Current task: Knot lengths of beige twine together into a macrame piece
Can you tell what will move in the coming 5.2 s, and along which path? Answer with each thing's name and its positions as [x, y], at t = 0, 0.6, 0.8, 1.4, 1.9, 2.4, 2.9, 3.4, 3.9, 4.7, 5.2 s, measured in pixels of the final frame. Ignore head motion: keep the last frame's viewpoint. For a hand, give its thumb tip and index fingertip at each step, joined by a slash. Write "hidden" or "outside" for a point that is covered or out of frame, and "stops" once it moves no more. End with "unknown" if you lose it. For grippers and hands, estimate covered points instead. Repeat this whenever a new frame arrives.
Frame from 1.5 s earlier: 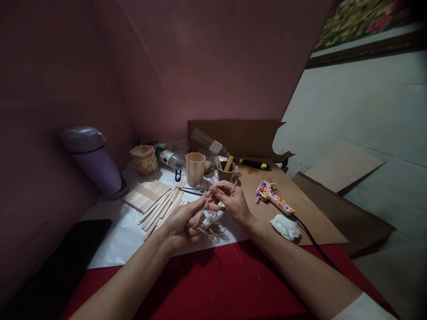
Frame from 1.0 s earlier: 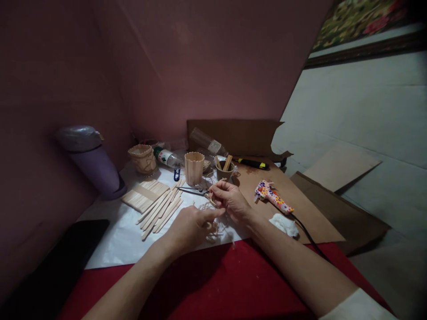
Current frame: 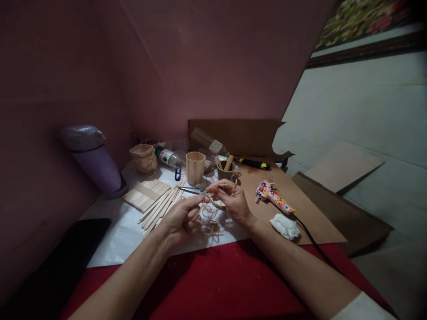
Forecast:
left hand: [204, 196]/[207, 201] [208, 198]/[205, 199] [202, 192]/[199, 205] [194, 190]/[189, 195] [210, 203]/[208, 203] [204, 197]/[204, 199] [207, 197]/[200, 203] [202, 194]/[198, 197] [201, 194]/[198, 198] [210, 208]/[210, 200] [199, 189]/[198, 192]
right hand: [212, 187]/[211, 190] [218, 181]/[219, 187] [218, 181]/[218, 187] [217, 183]/[216, 189] [220, 181]/[221, 185] [224, 178]/[224, 181] [216, 181]/[207, 187] [206, 192]/[205, 197] [206, 195]/[205, 200] [212, 189]/[211, 193] [219, 182]/[214, 191]

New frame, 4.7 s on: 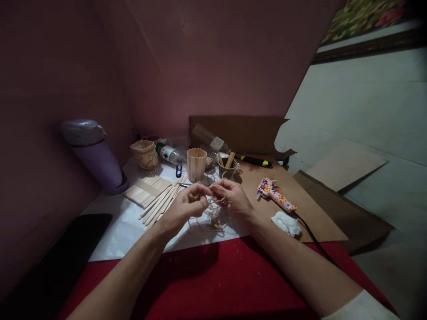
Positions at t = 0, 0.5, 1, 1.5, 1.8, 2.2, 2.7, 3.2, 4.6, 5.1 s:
beige twine: [213, 213] [212, 210] [211, 210] [209, 210] [208, 210] [200, 204] [201, 213] [205, 218] [200, 211] [205, 211]
left hand: [210, 204]/[211, 197] [200, 185]/[199, 188] [185, 177]/[197, 181] [174, 176]/[189, 175] [174, 176]/[189, 175] [183, 177]/[197, 175] [189, 178]/[202, 176] [202, 186]/[214, 185] [186, 178]/[185, 185] [182, 176]/[182, 181]
right hand: [212, 185]/[211, 190] [220, 179]/[215, 188] [218, 180]/[215, 186] [225, 176]/[223, 181] [234, 169]/[242, 162] [204, 197]/[198, 197] [198, 202]/[203, 207] [198, 199]/[199, 203] [203, 203]/[201, 206] [208, 195]/[204, 197]

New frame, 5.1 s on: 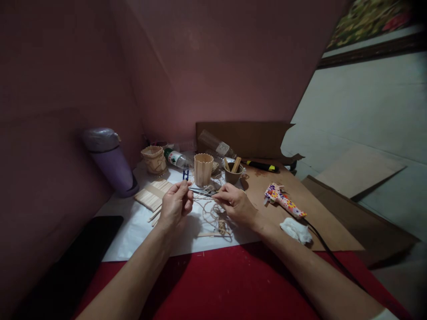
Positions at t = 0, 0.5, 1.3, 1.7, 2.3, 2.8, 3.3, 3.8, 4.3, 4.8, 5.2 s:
left hand: [191, 179]/[190, 184] [196, 181]/[195, 186] [196, 182]/[196, 187] [210, 191]/[205, 197] [215, 200]/[211, 205] [208, 195]/[204, 201] [206, 193]/[202, 197] [220, 205]/[218, 209] [211, 205]/[214, 204] [214, 202]/[213, 204] [213, 195]/[207, 202]
right hand: [216, 199]/[212, 201] [216, 193]/[219, 199] [217, 189]/[220, 197] [217, 190]/[219, 197] [223, 191]/[219, 188] [220, 199]/[217, 199] [219, 205]/[216, 205] [217, 196]/[215, 196] [223, 205]/[212, 202] [227, 200]/[217, 200] [221, 203]/[213, 195]

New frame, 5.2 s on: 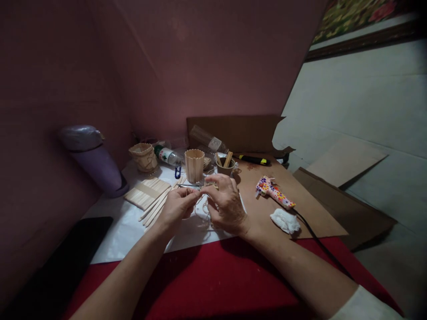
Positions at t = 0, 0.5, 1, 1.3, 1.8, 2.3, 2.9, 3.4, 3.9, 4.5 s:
left hand: [203, 191]/[197, 199] [192, 183]/[187, 188] [199, 187]/[200, 191] [192, 181]/[198, 186] [190, 179]/[194, 187] [190, 179]/[194, 187] [189, 179]/[193, 189] [190, 179]/[193, 187] [191, 180]/[195, 190] [189, 178]/[194, 184]
right hand: [212, 199]/[203, 191] [230, 185]/[222, 184] [205, 191]/[203, 195] [210, 185]/[209, 193] [207, 187]/[208, 191] [207, 189]/[209, 193] [213, 190]/[208, 194] [203, 198]/[201, 199] [201, 229]/[197, 179] [199, 202]/[204, 206]

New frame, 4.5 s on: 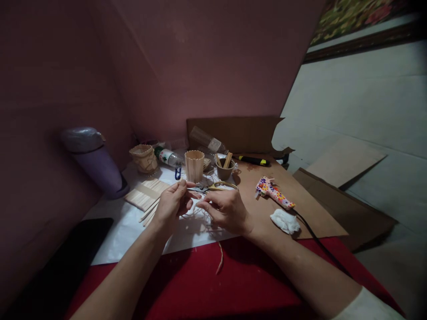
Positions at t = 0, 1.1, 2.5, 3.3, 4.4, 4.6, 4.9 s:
right hand: [199, 203]/[204, 207] [207, 196]/[204, 197] [205, 197]/[197, 189] [200, 210]/[200, 213] [196, 231]/[207, 205] [196, 225]/[206, 205] [196, 222]/[205, 205]

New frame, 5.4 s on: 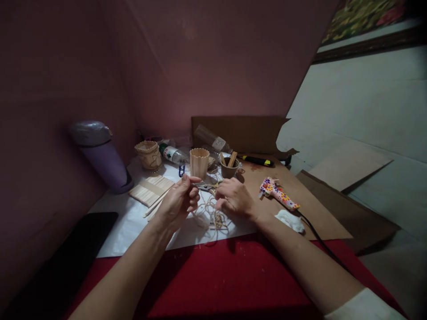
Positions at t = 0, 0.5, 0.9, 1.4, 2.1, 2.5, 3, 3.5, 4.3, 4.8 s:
left hand: [190, 174]/[198, 181] [194, 176]/[200, 184] [192, 177]/[199, 183] [192, 177]/[202, 183] [207, 184]/[215, 183] [206, 185]/[207, 189] [210, 188]/[210, 194] [211, 189]/[209, 191] [205, 185]/[205, 189] [209, 189]/[207, 191]
right hand: [215, 206]/[218, 201] [218, 185]/[216, 194] [209, 196]/[211, 202] [223, 175]/[222, 192] [205, 192]/[206, 201] [208, 193]/[212, 200] [208, 196]/[213, 204] [206, 195]/[213, 204] [207, 197]/[211, 202] [207, 194]/[212, 199]

